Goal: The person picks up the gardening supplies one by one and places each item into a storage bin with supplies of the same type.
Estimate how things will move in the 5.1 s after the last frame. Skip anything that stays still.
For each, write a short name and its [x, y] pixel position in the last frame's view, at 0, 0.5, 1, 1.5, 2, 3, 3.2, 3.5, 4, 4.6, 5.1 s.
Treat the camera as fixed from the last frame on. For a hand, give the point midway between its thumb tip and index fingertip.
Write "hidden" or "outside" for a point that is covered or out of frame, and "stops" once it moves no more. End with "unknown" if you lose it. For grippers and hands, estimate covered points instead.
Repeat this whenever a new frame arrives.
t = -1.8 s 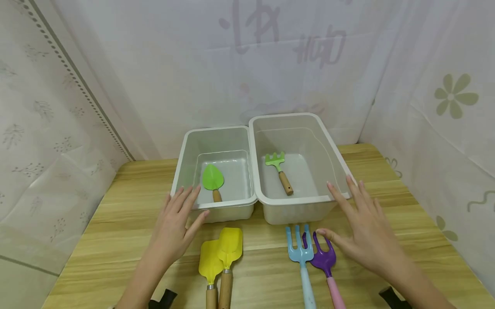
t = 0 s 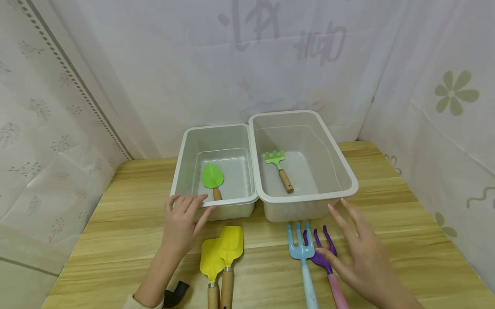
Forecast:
right hand: [319, 229] [313, 238] [313, 246] [308, 251] [314, 256] [300, 263] [298, 264] stops

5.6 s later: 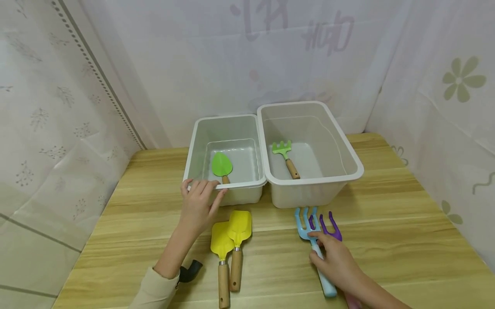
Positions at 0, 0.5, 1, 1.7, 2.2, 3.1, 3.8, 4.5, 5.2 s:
light blue hand rake: [316, 246] [317, 246] [317, 244] [317, 245] [318, 245] [319, 243] [324, 244] [325, 243] [327, 235]
right hand: [304, 246] [306, 246] [306, 244] [307, 245] [308, 245] [309, 244] [312, 244] [314, 243] [317, 235]

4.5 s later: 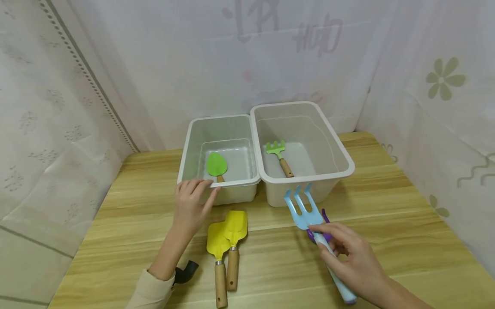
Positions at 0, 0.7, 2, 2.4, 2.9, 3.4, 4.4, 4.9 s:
light blue hand rake: [319, 239] [321, 231] [322, 211] [321, 205] [322, 197] [323, 192] [325, 175] [326, 168]
right hand: [309, 240] [311, 232] [311, 211] [312, 205] [312, 197] [313, 190] [315, 172] [317, 166]

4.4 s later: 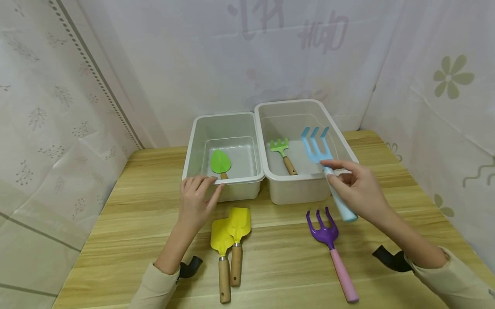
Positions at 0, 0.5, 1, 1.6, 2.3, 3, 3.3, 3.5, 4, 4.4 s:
light blue hand rake: [329, 173] [331, 168] [330, 162] [329, 153] [329, 149] [328, 144] [324, 142] [325, 141] [323, 139] [319, 135]
right hand: [319, 170] [321, 164] [319, 157] [319, 150] [321, 142] [319, 137] [317, 136] [317, 135] [313, 132] [309, 128]

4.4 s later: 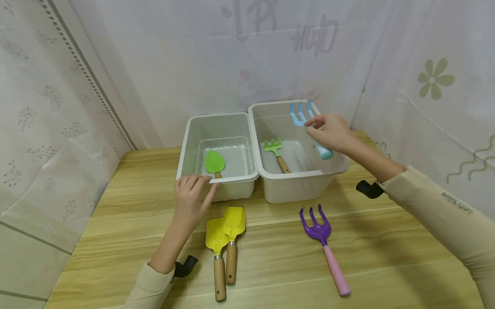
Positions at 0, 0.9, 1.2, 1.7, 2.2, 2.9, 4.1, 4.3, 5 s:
light blue hand rake: [311, 130] [307, 129] [293, 151] stops
right hand: [302, 127] [300, 123] [301, 119] [299, 122] [298, 122] [300, 124] [316, 135] [318, 137] [321, 153]

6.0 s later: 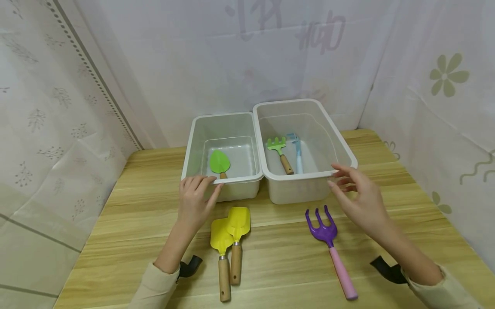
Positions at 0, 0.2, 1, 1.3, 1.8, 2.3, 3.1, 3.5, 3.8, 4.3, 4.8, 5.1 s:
purple hand rake with pink handle: [332, 246] [332, 246] [332, 246] [332, 246] [332, 246] [332, 247] [333, 244] [334, 242] [334, 241] [339, 237] stops
right hand: [326, 176] [326, 180] [322, 200] [321, 206] [320, 220] [320, 227] [323, 226] [323, 225] [323, 224] [325, 220] stops

